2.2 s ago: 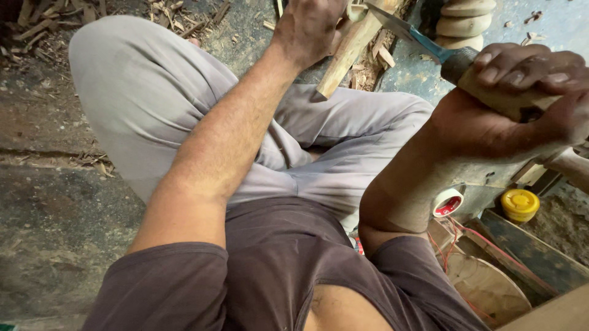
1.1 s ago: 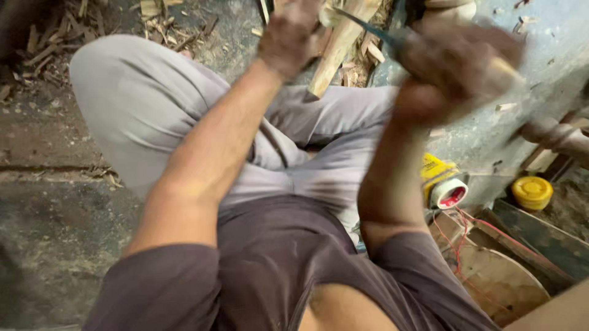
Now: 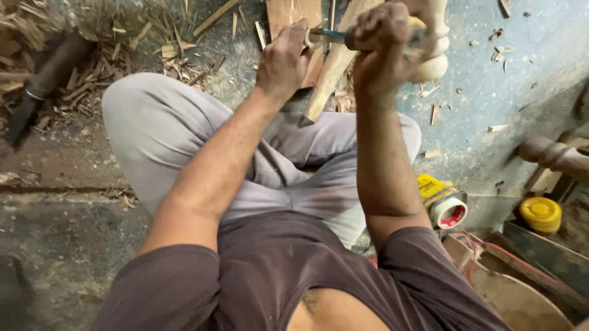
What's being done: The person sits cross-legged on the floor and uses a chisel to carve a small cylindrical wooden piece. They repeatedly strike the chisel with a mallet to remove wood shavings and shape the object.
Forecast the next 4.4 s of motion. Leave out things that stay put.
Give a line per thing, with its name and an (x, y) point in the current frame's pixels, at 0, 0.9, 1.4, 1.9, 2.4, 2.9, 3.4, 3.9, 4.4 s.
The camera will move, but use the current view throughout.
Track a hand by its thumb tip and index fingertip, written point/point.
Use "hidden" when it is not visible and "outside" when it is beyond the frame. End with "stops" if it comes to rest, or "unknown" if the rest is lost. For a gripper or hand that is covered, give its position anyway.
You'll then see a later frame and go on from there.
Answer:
blue-bladed chopping tool with wooden handle: (352, 39) (413, 72) (394, 73) (380, 43) (373, 65) (363, 66) (402, 75) (405, 73) (400, 63)
small cylindrical wooden piece: (311, 40) (312, 38) (316, 39) (319, 41) (323, 41) (329, 56) (320, 38) stops
left hand: (310, 47)/(305, 19) (313, 51)/(305, 21) (315, 49)/(307, 33) (323, 46)/(313, 36) (324, 39)/(318, 10) (323, 59)/(323, 50) (320, 42)/(310, 33) (327, 43)/(314, 38) (333, 42)/(320, 36)
right hand: (388, 24)/(380, 28) (508, 89)/(479, 72) (495, 96)/(470, 82) (473, 32)/(488, 10) (450, 76)/(447, 54) (432, 73)/(416, 64) (490, 101)/(469, 87) (494, 96)/(465, 80) (504, 74)/(471, 57)

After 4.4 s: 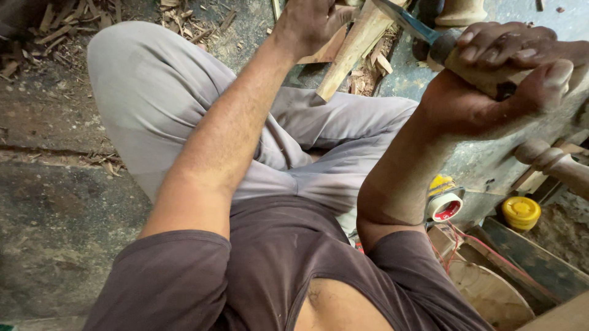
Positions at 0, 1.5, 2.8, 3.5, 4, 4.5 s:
blue-bladed chopping tool with wooden handle: (442, 48) (462, 101) (404, 41) (385, 28) (367, 2) (443, 68)
small cylindrical wooden piece: (349, 5) (360, 21) (338, 18) (335, 28) (332, 7) (315, 5)
left hand: (358, 13)/(343, 4) (354, 29)/(348, 16) (329, 28)/outside (330, 24)/outside (333, 21)/outside (332, 11)/outside
right hand: (560, 76)/(525, 51) (538, 143)/(543, 123) (464, 51)/(455, 47) (430, 38)/(431, 30) outside (558, 110)/(528, 91)

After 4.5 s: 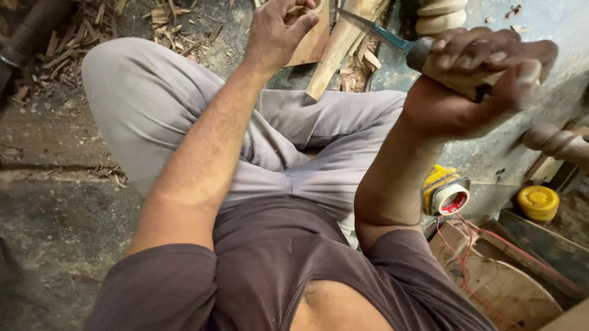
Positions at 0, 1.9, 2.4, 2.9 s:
blue-bladed chopping tool with wooden handle: (419, 54) (377, 9) (478, 60) (487, 139)
small cylindrical wooden piece: (298, 11) (312, 25) (304, 13) (296, 1)
left hand: (314, 15)/(308, 5) (304, 41)/outside unknown
right hand: (535, 82)/(504, 67) outside/(395, 3) (542, 89)/(582, 70) outside

